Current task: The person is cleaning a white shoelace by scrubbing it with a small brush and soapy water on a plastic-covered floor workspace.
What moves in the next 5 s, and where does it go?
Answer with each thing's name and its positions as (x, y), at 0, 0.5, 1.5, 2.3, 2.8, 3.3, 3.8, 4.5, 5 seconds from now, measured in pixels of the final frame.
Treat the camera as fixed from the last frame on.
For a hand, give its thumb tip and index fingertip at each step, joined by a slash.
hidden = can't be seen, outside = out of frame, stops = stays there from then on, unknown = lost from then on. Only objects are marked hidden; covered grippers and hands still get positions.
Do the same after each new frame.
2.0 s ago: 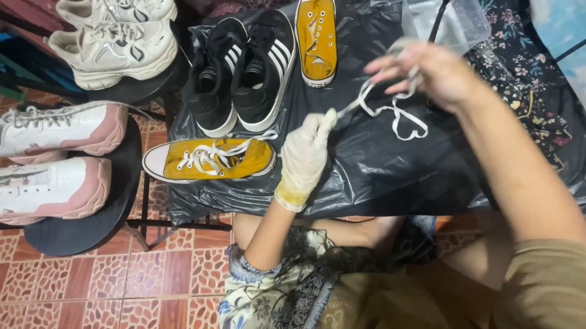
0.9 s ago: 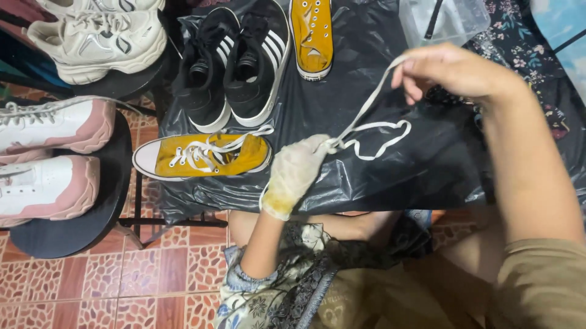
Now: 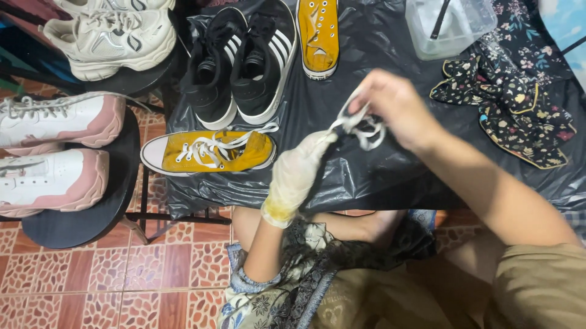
white shoelace: (353, 123) (343, 123) (333, 107) (326, 117) (328, 137) (337, 143) (335, 129) (331, 137) (330, 155)
left hand: (320, 145)/(326, 137) (203, 203)/(216, 205) (301, 144)/(307, 147) (306, 149)/(293, 142) (325, 149)/(325, 147) (336, 147)/(332, 139) (332, 131)/(334, 125) (329, 133)/(334, 128) (327, 131)/(329, 137)
right hand: (360, 92)/(353, 100) (421, 42)/(421, 47) (387, 72)/(383, 51) (384, 86)/(383, 82) (338, 139)/(340, 133) (343, 148)/(342, 141) (342, 133)/(341, 132) stops

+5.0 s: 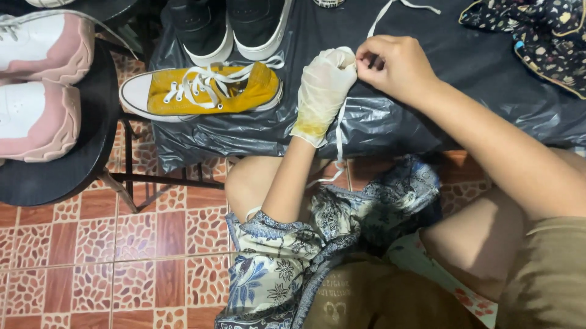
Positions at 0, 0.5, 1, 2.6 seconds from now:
white shoelace: (348, 91) (352, 77) (352, 78) (328, 98)
left hand: (345, 62)/(348, 69) (353, 60)/(348, 69) (347, 64)/(345, 72) outside/(407, 15)
right hand: (359, 64)/(359, 63) (364, 65)/(365, 65) (365, 68)/(364, 67) (392, 48)/(379, 3)

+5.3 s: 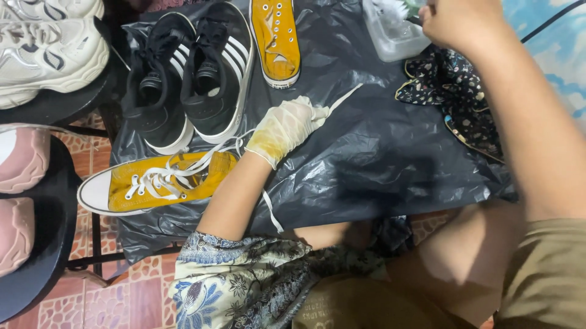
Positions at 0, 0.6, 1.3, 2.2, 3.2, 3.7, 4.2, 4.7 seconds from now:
white shoelace: (333, 106) (337, 107) (331, 111) (318, 121) (314, 126) (314, 129) stops
small green scrub brush: (411, 9) (402, 18) (398, 19) (400, 3) (395, 19) (389, 41) (346, 103) (337, 106)
left hand: (325, 120)/(329, 115) (327, 121)/(333, 112) (320, 108)/(330, 97) (315, 99)/(317, 84) (319, 109)/(304, 84) (318, 106)/(304, 73) (344, 173)/(308, 135) (343, 157)/(310, 138)
right hand: (424, 11)/(434, 18) (415, 20)/(418, 34) (427, 33)/(408, 36) (422, 12)/(410, 23) (415, 13)/(399, 17) (432, 83)/(406, 49) (374, 118)/(365, 105) (355, 121)/(371, 118)

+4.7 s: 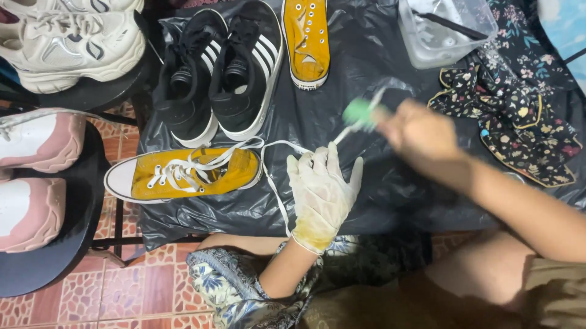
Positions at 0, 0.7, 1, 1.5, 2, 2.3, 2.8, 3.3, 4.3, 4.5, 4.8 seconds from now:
white shoelace: (338, 139) (338, 142) (340, 142) (339, 148) (337, 147) (348, 127) (340, 145) (340, 144) (342, 142) (351, 124) (352, 119)
small green scrub brush: (363, 113) (382, 97) (390, 90) (374, 108) (355, 137) (349, 143) (373, 109) (365, 110) (402, 74) (354, 138) (356, 136)
left hand: (365, 166)/(332, 144) (355, 164)/(336, 153) (354, 166)/(338, 155) (353, 167)/(337, 150) (355, 165)/(337, 145) (352, 164)/(334, 148) stops
right hand: (381, 130)/(398, 128) (396, 111)/(392, 107) (403, 107)/(406, 106) (387, 121)/(402, 128) (374, 155)/(384, 156) (366, 160)/(375, 159) (393, 121)/(406, 136) (383, 120)/(394, 129) (413, 94)/(412, 88) (375, 151)/(383, 153) (377, 149)/(384, 151)

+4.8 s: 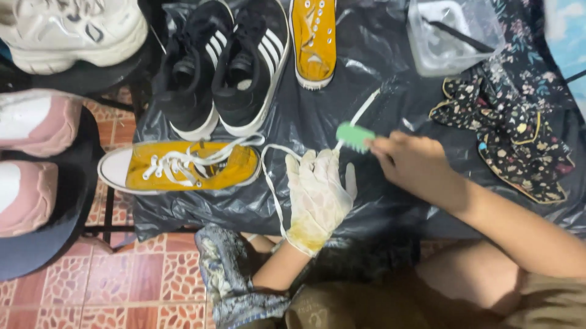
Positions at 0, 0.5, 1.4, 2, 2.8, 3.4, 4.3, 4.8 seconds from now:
white shoelace: (353, 121) (341, 141) (341, 141) (342, 142) (342, 144) (340, 145) (340, 142) (352, 125)
small green scrub brush: (355, 137) (381, 96) (380, 98) (384, 91) (380, 98) (367, 116) (376, 103) (350, 141)
right hand: (376, 151)/(382, 154) (398, 115)/(406, 123) (394, 115)/(405, 123) (396, 109)/(400, 111) (394, 115)/(401, 120) (385, 127)/(397, 140) (391, 122)/(400, 127) (367, 156)/(372, 154)

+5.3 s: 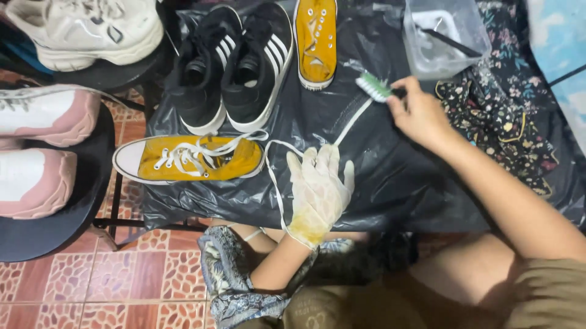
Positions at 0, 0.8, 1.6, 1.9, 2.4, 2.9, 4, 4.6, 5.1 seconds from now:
white shoelace: (342, 135) (337, 131) (326, 133) (332, 130) (345, 116) (342, 123) (342, 113) (338, 126) (335, 129)
small green scrub brush: (375, 88) (355, 82) (342, 105) (359, 92) (334, 131) (374, 73) (327, 133) (359, 90) (353, 102)
left hand: (352, 165)/(335, 148) (344, 161)/(320, 142) (335, 162)/(322, 148) stops
right hand: (392, 100)/(396, 88) (364, 91)/(364, 68) (360, 117)/(367, 122) (374, 105)/(381, 109) (357, 144)/(359, 135) (385, 96)/(385, 80) (347, 150)/(346, 141) (365, 105)/(369, 108) (362, 117)/(368, 120)

